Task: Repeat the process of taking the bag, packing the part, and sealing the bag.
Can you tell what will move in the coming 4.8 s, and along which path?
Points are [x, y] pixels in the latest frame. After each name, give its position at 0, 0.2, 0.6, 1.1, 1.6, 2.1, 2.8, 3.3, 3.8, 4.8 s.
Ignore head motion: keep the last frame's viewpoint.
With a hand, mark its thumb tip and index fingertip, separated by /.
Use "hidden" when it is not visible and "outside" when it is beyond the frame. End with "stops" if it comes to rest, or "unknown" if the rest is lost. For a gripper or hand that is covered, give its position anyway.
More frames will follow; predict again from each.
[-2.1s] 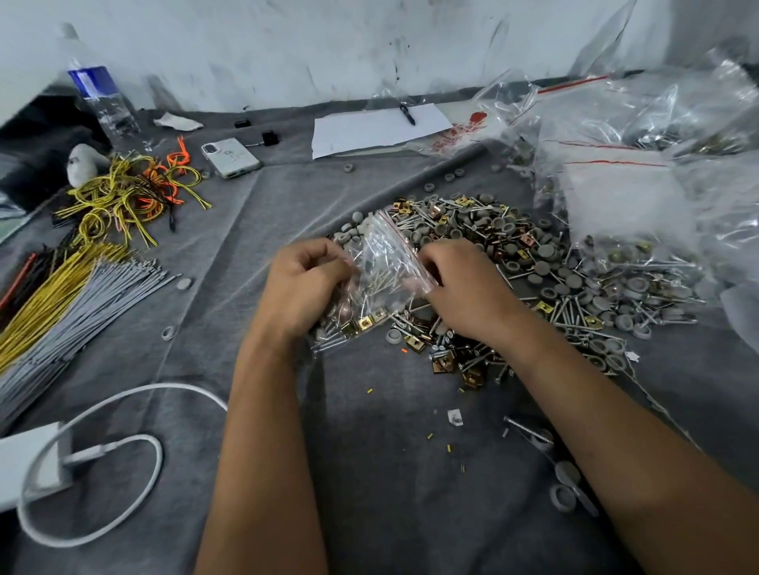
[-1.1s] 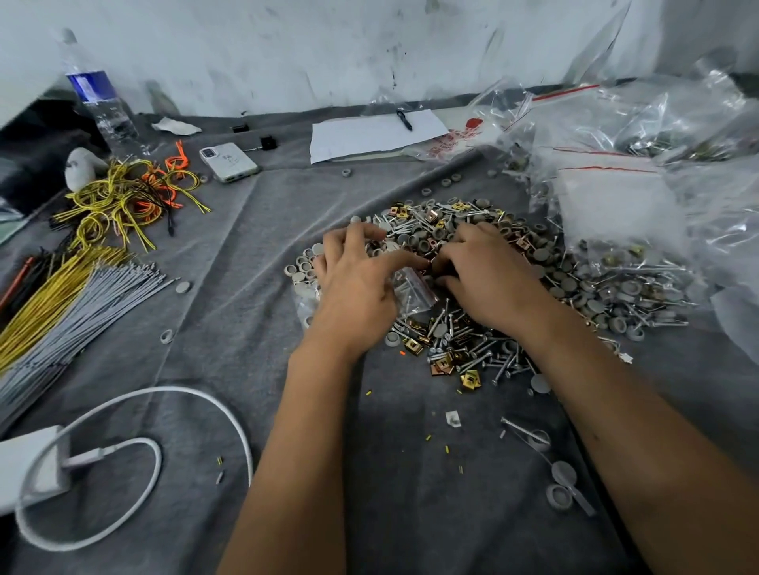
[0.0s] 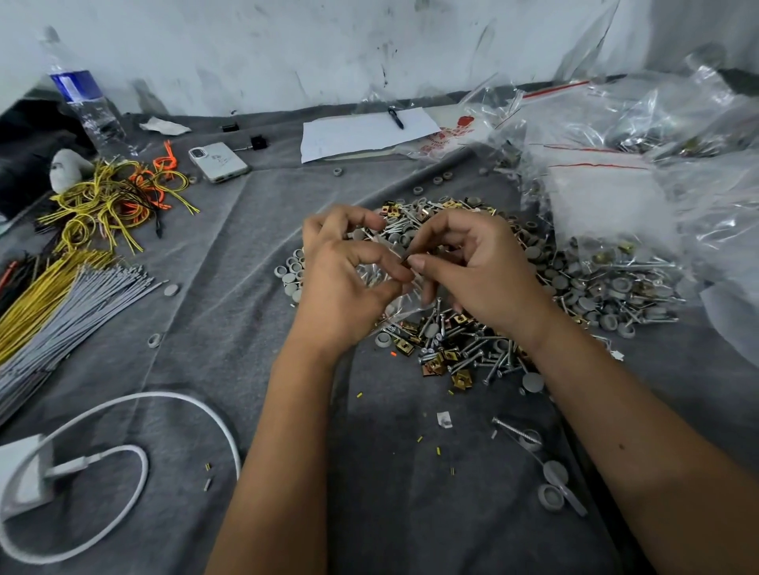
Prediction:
small clear zip bag of hardware with red seal: [395, 296] [396, 295] [386, 294] [401, 251] [446, 263] [439, 267] [446, 259] [435, 277] [441, 270] [440, 265]
left hand: [412, 280]/[409, 270] [411, 288]/[409, 276] [412, 263]/[405, 252] [376, 217]/[371, 190] [420, 321]/[430, 294] [408, 303]/[423, 293] [436, 289]/[454, 294] [400, 255]/[431, 281] [423, 244]/[448, 271] [416, 219]/[423, 218]
right hand: [416, 261]/[420, 251] [421, 280]/[418, 271] [420, 260]/[411, 272] [421, 212]/[411, 203] [475, 199]/[470, 202] [461, 229]/[456, 231] [481, 178]/[466, 202] [456, 220]/[444, 244] [461, 222]/[451, 237] [463, 217]/[453, 231]

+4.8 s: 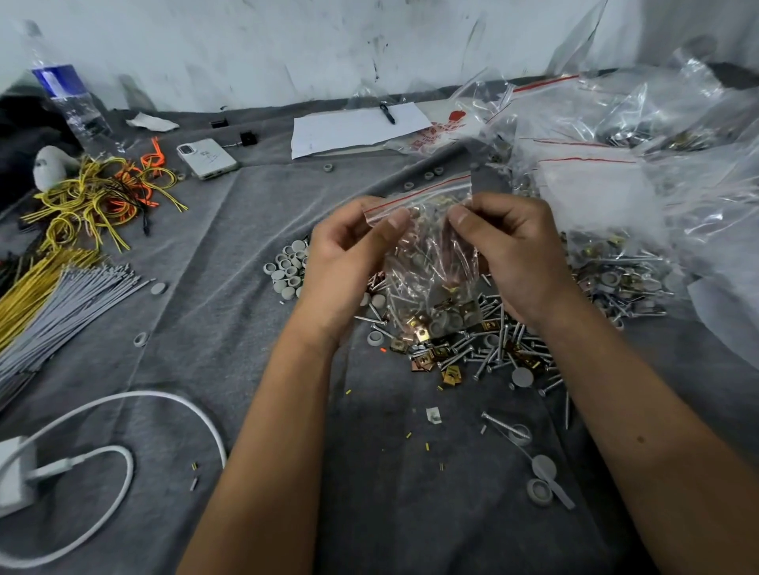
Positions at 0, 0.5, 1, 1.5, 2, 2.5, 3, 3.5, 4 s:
small clear zip bag of hardware with red seal: [428, 261] [429, 271] [426, 272] [427, 280] [427, 281] stops
left hand: [402, 214]/[410, 214] [399, 226]/[406, 237] [413, 226]/[409, 217] [420, 232]/[418, 228] [421, 238]/[417, 236] [425, 238]/[420, 238] [419, 243]/[416, 238] [411, 238]/[412, 237] [407, 242]/[405, 240]
right hand: [451, 213]/[441, 227] [459, 196]/[445, 209] [444, 206]/[440, 210] [433, 214]/[432, 218] [429, 223]/[429, 226] [433, 222]/[427, 223] [434, 226]/[430, 223] [432, 227]/[432, 222] [427, 237]/[430, 225]

